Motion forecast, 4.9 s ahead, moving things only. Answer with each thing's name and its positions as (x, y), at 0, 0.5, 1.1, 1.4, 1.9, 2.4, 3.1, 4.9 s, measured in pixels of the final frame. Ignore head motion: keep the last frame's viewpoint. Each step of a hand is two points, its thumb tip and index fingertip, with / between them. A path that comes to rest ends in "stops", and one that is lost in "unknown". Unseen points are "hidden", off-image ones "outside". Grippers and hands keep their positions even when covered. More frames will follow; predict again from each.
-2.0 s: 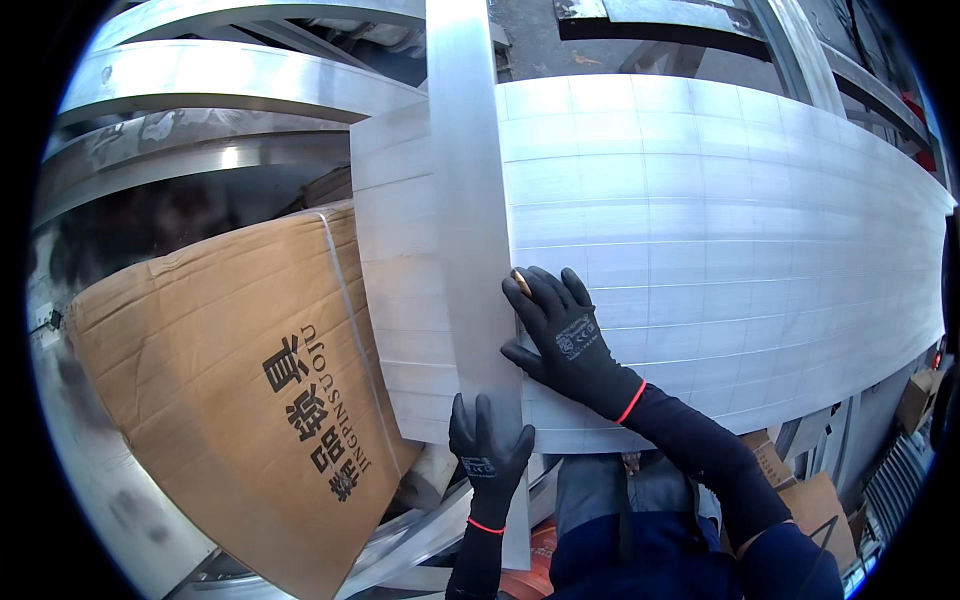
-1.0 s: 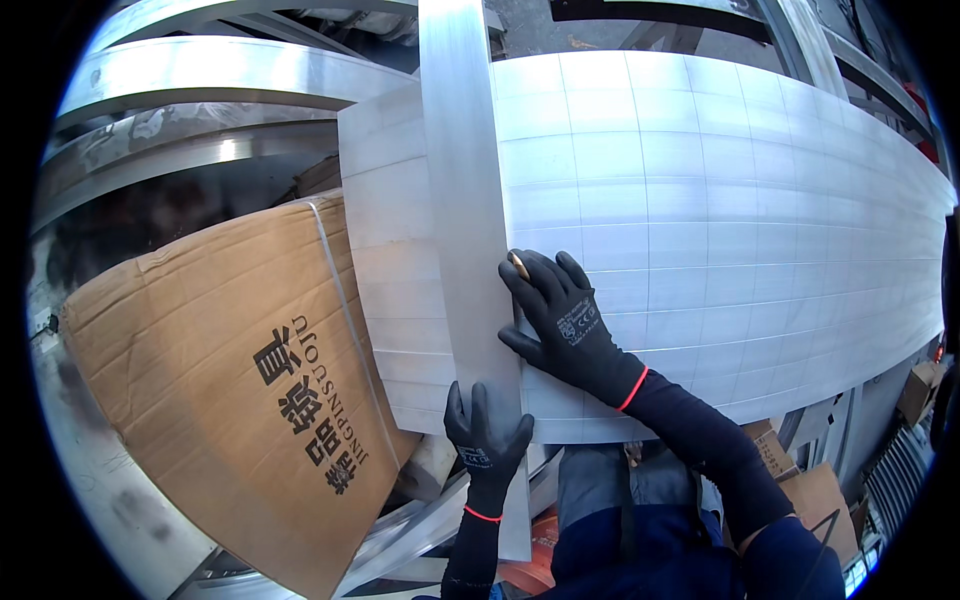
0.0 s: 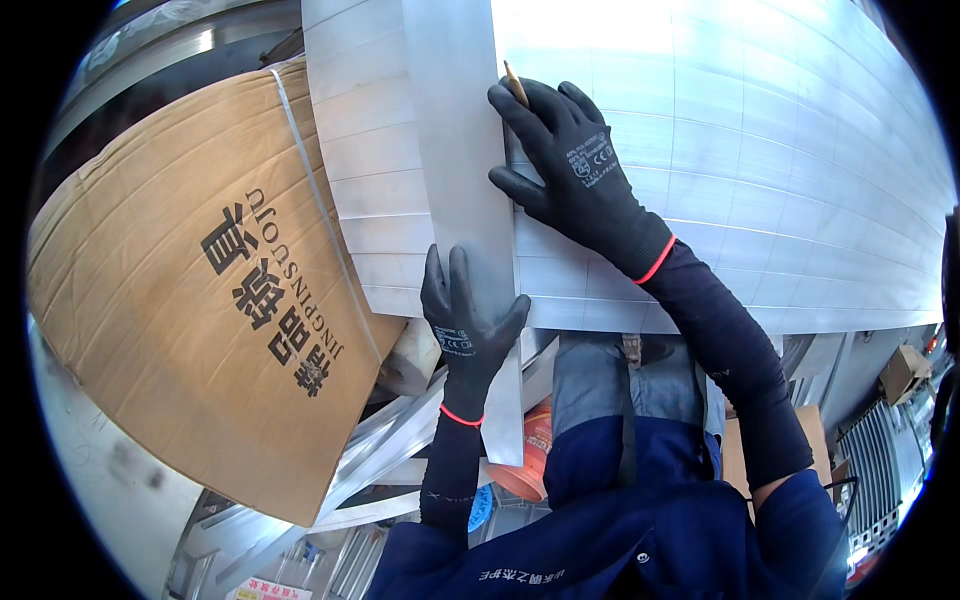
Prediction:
short wooden pencil: (516, 85) (516, 85) (516, 106) (519, 111) (520, 113) (517, 110) (514, 107) hidden
left hand: (523, 301)/(457, 251) (518, 301)/(457, 250) (427, 11)/outside outside outside outside outside (728, 488)/(726, 488)
right hand: (503, 169)/(499, 94) (503, 169)/(501, 96) (507, 182)/(500, 103) (509, 183)/(501, 105) (505, 185)/(501, 106) (509, 182)/(501, 104) (507, 184)/(501, 104) (728, 502)/(731, 478)

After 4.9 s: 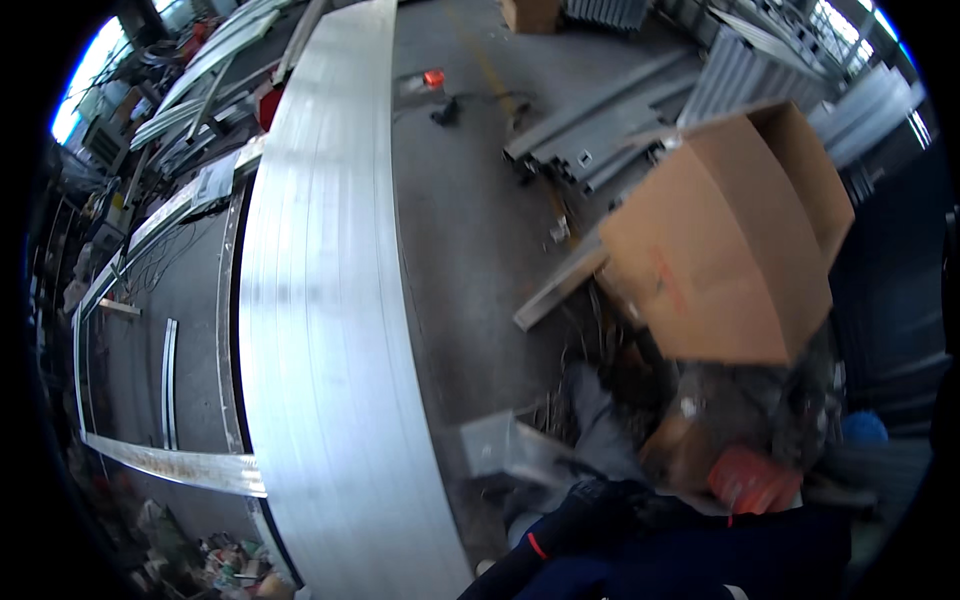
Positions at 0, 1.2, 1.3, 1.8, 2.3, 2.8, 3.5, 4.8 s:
blue corded angle grinder: hidden (439, 117) (439, 117) (439, 117) (439, 117) (439, 117) outside outside
left hand: (627, 512)/(637, 499) (536, 126)/(543, 134) (535, 124)/(541, 131) (527, 93)/(529, 97) (464, 117)/(454, 124) (443, 136)/(423, 137) outside outside
right hand: (644, 506)/(632, 489) (573, 138)/(575, 140) (577, 134)/(578, 136) (536, 26)/(532, 23) (558, 57)/(555, 60) (529, 44)/(528, 48) outside outside

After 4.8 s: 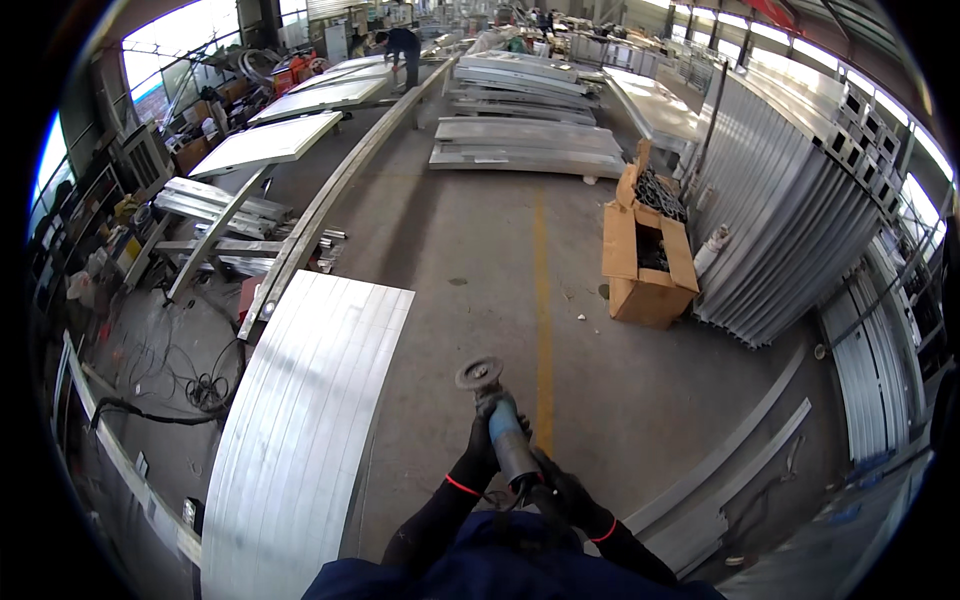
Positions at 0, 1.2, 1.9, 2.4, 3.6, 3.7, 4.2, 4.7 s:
short wooden pencil: hidden (588, 456) (529, 430) (522, 429) (522, 430) (523, 430) (525, 430) (527, 438)
blue corded angle grinder: (502, 427) (512, 471) (508, 482) stops
left hand: (495, 402)/(521, 410) (497, 454)/(521, 462) (493, 464)/(512, 468) (495, 463)/(516, 469) stops
right hand: (533, 489)/(541, 446) (586, 455)/(577, 453) (536, 436)/(535, 433) (533, 438)/(528, 430) (534, 439)/(529, 433) (534, 437)/(528, 431) (540, 434)/(534, 433) (532, 444)/(528, 436)

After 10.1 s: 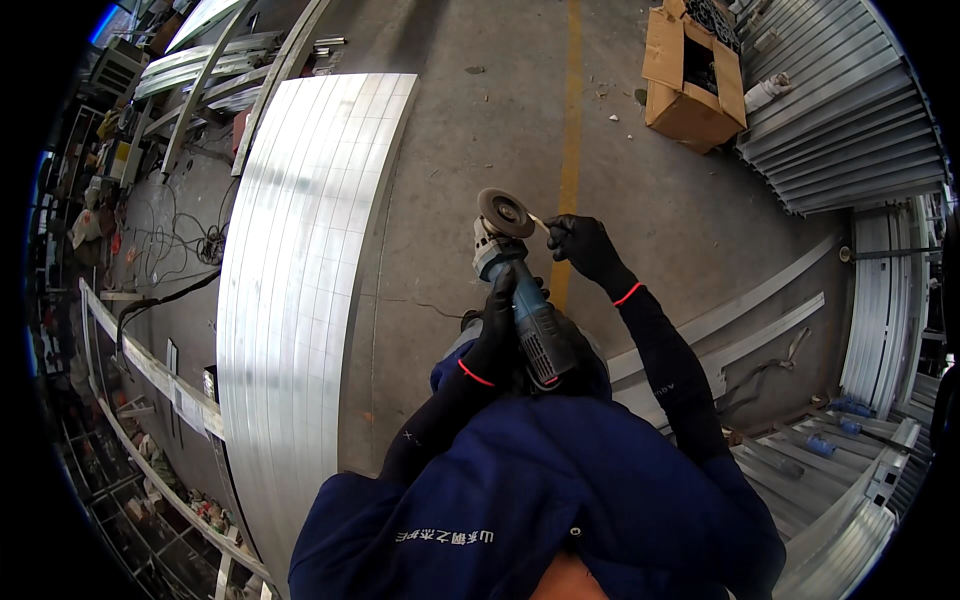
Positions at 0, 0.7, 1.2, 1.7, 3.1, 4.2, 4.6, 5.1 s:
short wooden pencil: (540, 223) (554, 200) (567, 203) (594, 242) (497, 295) (511, 187) (539, 193) (519, 184)
blue corded angle grinder: (525, 295) (524, 296) (528, 297) (529, 279) (508, 332) (534, 333) (523, 358) (506, 381)
left hand: (505, 270)/(534, 278) (504, 270)/(530, 276) (508, 271)/(538, 281) (501, 273)/(527, 262) (489, 357)/(496, 327) (536, 363)/(522, 352) (521, 377)/(510, 370) (527, 408)/(533, 406)
right hand: (556, 230)/(547, 230) (569, 224)/(563, 211) (580, 232)/(583, 215) (603, 281)/(586, 257) (531, 302)/(506, 305) (527, 182)/(526, 169) (555, 188)/(553, 177) (537, 183)/(533, 176)

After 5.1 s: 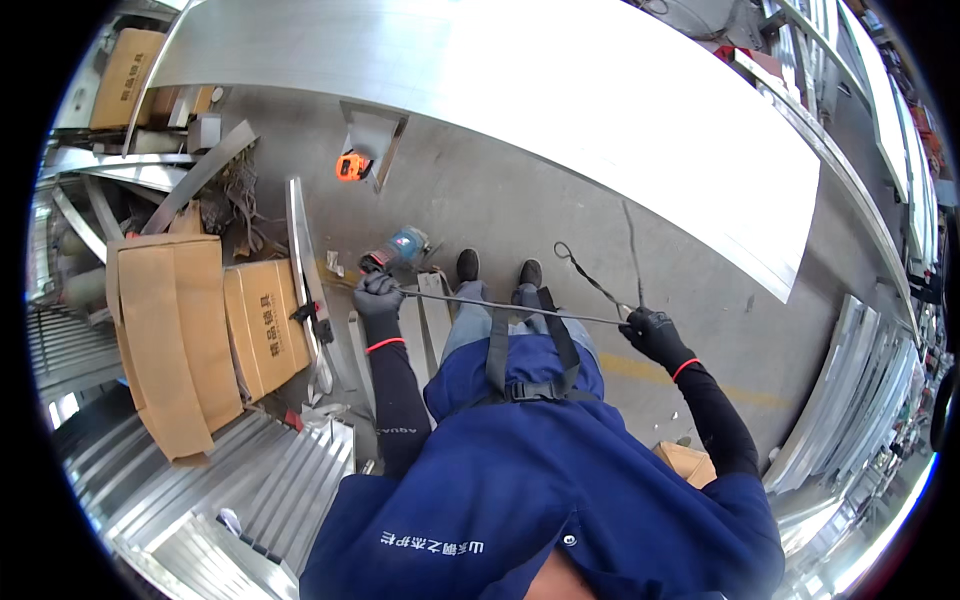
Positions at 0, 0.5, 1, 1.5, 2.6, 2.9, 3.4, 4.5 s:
short wooden pencil: (626, 309) (643, 321) (614, 270) (590, 226) hidden hidden hidden hidden
blue corded angle grinder: (401, 249) (363, 282) (465, 229) (504, 217) (469, 215) (469, 215) hidden hidden
left hand: (361, 275)/(361, 282) (348, 277)/(347, 282) (435, 243)/(430, 246) (525, 212)/(529, 211) (318, 272)/(325, 268) (269, 270)/(271, 264) (253, 231)/(254, 234) (169, 203)/(175, 204)
right hand: (622, 331)/(631, 328) (644, 339)/(652, 336) (607, 297)/(615, 295) (584, 249)/(590, 251) (660, 264)/(664, 262) (512, 260)/(529, 257) (336, 150)/(348, 148) (224, 164)/(229, 166)

